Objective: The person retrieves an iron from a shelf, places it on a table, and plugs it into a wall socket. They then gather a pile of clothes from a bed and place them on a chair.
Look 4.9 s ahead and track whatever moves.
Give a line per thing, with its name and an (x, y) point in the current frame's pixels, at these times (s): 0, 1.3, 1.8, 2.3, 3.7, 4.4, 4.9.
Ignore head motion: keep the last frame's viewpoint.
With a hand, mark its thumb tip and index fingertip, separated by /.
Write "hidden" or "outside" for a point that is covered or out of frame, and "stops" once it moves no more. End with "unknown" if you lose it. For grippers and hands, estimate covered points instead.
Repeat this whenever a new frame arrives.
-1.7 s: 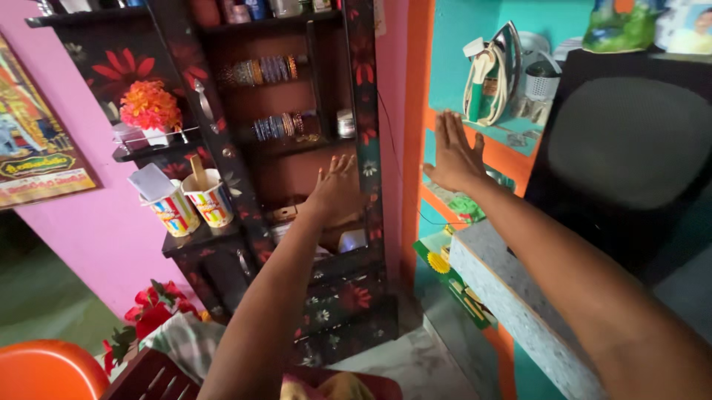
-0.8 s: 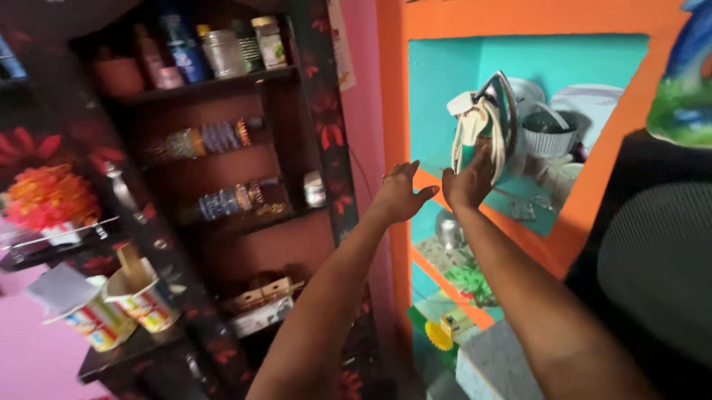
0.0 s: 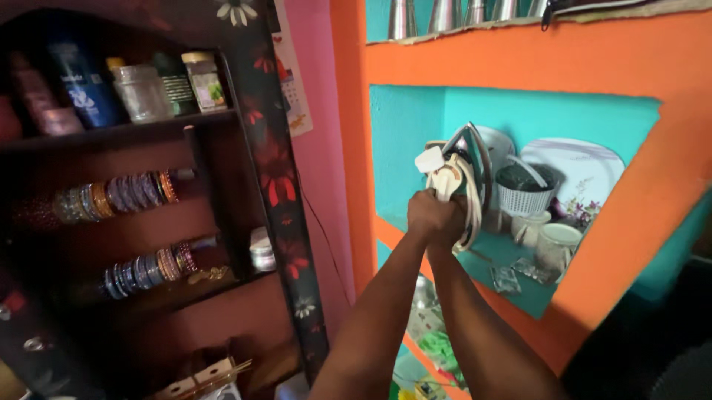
green and white clothes iron: (458, 183) (306, 221) outside hidden hidden hidden hidden
white iron cord with plug: (431, 160) (259, 218) outside hidden hidden hidden hidden
left hand: (450, 199)/(441, 201) (331, 269)/(303, 254) outside unknown
right hand: (446, 193)/(450, 181) (330, 244)/(298, 231) outside/(114, 382) unknown

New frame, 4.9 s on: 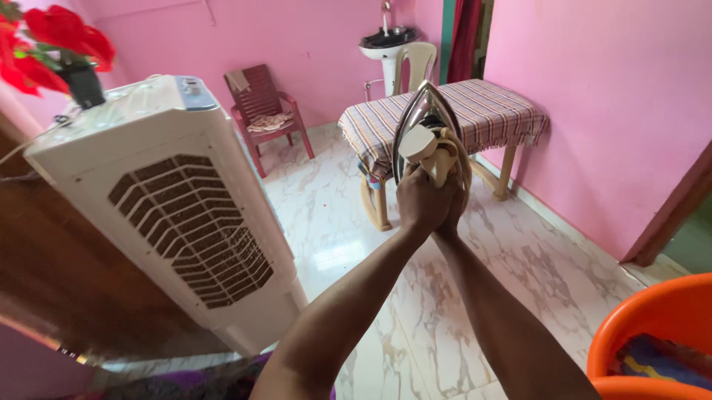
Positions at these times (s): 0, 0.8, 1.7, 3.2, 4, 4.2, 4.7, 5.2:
green and white clothes iron: (431, 147) (461, 76) (475, 43) (476, 68) (465, 71) stops
white iron cord with plug: (417, 144) (455, 73) (470, 39) (469, 66) (463, 73) (467, 77) stops
left hand: (455, 173)/(438, 162) (471, 80)/(463, 78) (482, 44)/(476, 47) (484, 61)/(478, 66) (476, 67)/(470, 67) (478, 70)/(472, 70) (479, 70)/(476, 70) (480, 74)/(472, 77)
right hand: (452, 194)/(446, 180) (479, 102)/(473, 93) (484, 61)/(482, 56) (479, 77)/(476, 76) (468, 82)/(467, 80) stops

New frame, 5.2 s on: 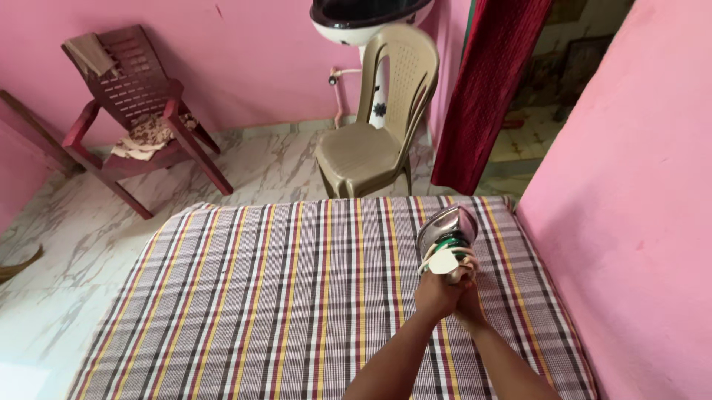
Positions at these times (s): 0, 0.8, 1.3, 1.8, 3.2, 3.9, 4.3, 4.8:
green and white clothes iron: (447, 242) (447, 233) (450, 238) (450, 228) (428, 222) (431, 247) (437, 248) (429, 245)
white iron cord with plug: (443, 261) (445, 259) (503, 246) (499, 334) (413, 306) (388, 278) (441, 192) (443, 244)
left hand: (470, 284)/(448, 270) (458, 270)/(453, 261) (461, 279)/(442, 256) (462, 267)/(447, 261) (398, 257)/(404, 266) (367, 220)/(374, 223) (432, 195)/(434, 192) (433, 250)/(435, 247)
right hand: (440, 285)/(446, 267) (445, 276)/(432, 238) (501, 253)/(502, 236) (467, 276)/(473, 273) (428, 220)/(437, 220) (419, 233)/(436, 228) (423, 226)/(439, 209) (435, 236)/(440, 218)

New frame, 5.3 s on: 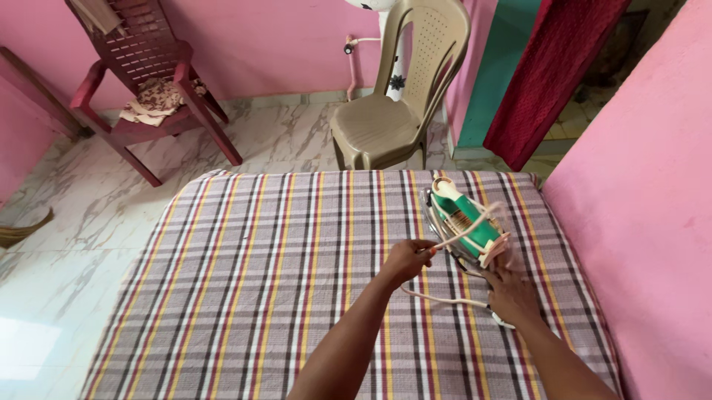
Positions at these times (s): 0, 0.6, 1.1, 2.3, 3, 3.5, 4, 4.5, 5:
white iron cord with plug: (434, 261) (403, 256) (430, 182) (397, 228) (456, 190) (442, 185) (448, 190) (444, 187) (432, 181)
left hand: (434, 249)/(435, 249) (376, 239)/(379, 238) (410, 189)/(410, 187) (369, 205)/(375, 199) (431, 195)/(434, 190) (427, 186)/(428, 185) (422, 200)/(421, 197) (426, 196)/(426, 193) (410, 202)/(409, 203)
right hand: (490, 292)/(485, 265) (395, 281)/(401, 279) (448, 142)/(461, 108) (386, 252)/(384, 242) (485, 158)/(503, 123) (423, 175)/(426, 146) (475, 156)/(495, 119) (439, 181)/(430, 163) (458, 153)/(472, 121)

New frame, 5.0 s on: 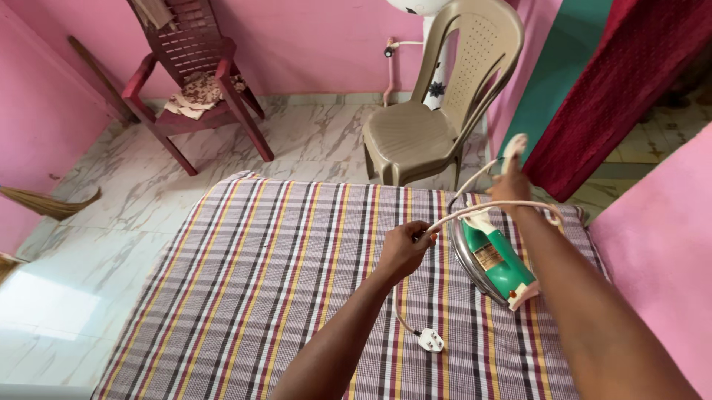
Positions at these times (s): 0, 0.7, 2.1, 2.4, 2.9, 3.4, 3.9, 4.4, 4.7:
white iron cord with plug: (462, 211) (541, 285) (573, 101) (540, 104) (535, 217) (488, 201) (469, 188) (472, 267) (439, 308)
left hand: (435, 236)/(433, 236) (489, 269)/(492, 263) outside outside (549, 154)/(547, 124) (573, 42)/(604, 72) outside (458, 215)/(474, 207) (424, 204)/(442, 221)
right hand: (494, 181)/(513, 148) (572, 335)/(585, 324) (525, 257)/(548, 201) (521, 212)/(531, 194) (528, 131)/(539, 108) (628, 178)/(537, 205) (546, 217)/(547, 231) (698, 394)/(697, 394) outside

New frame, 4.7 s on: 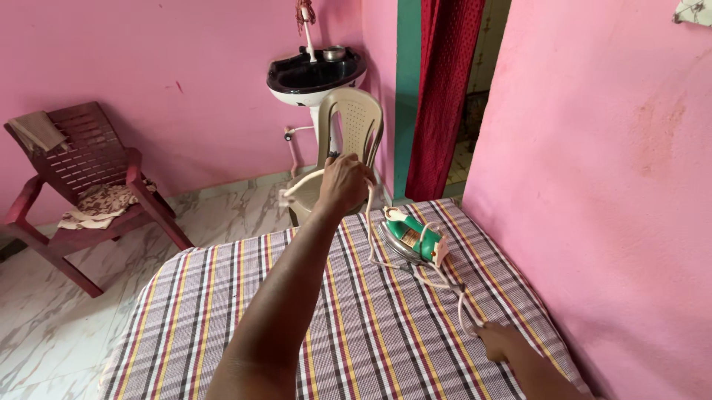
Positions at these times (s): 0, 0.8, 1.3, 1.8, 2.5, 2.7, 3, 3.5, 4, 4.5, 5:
white iron cord with plug: (389, 256) (427, 278) (467, 214) (439, 136) outside outside outside outside outside outside outside
left hand: (361, 176)/(374, 183) (460, 255)/(448, 255) (466, 197)/(480, 198) (459, 69)/(445, 87) outside outside outside outside outside outside outside
right hand: (498, 349)/(472, 325) (404, 206)/(395, 177) (462, 115)/(454, 111) (465, 108)/(460, 99) outside outside outside outside outside outside outside

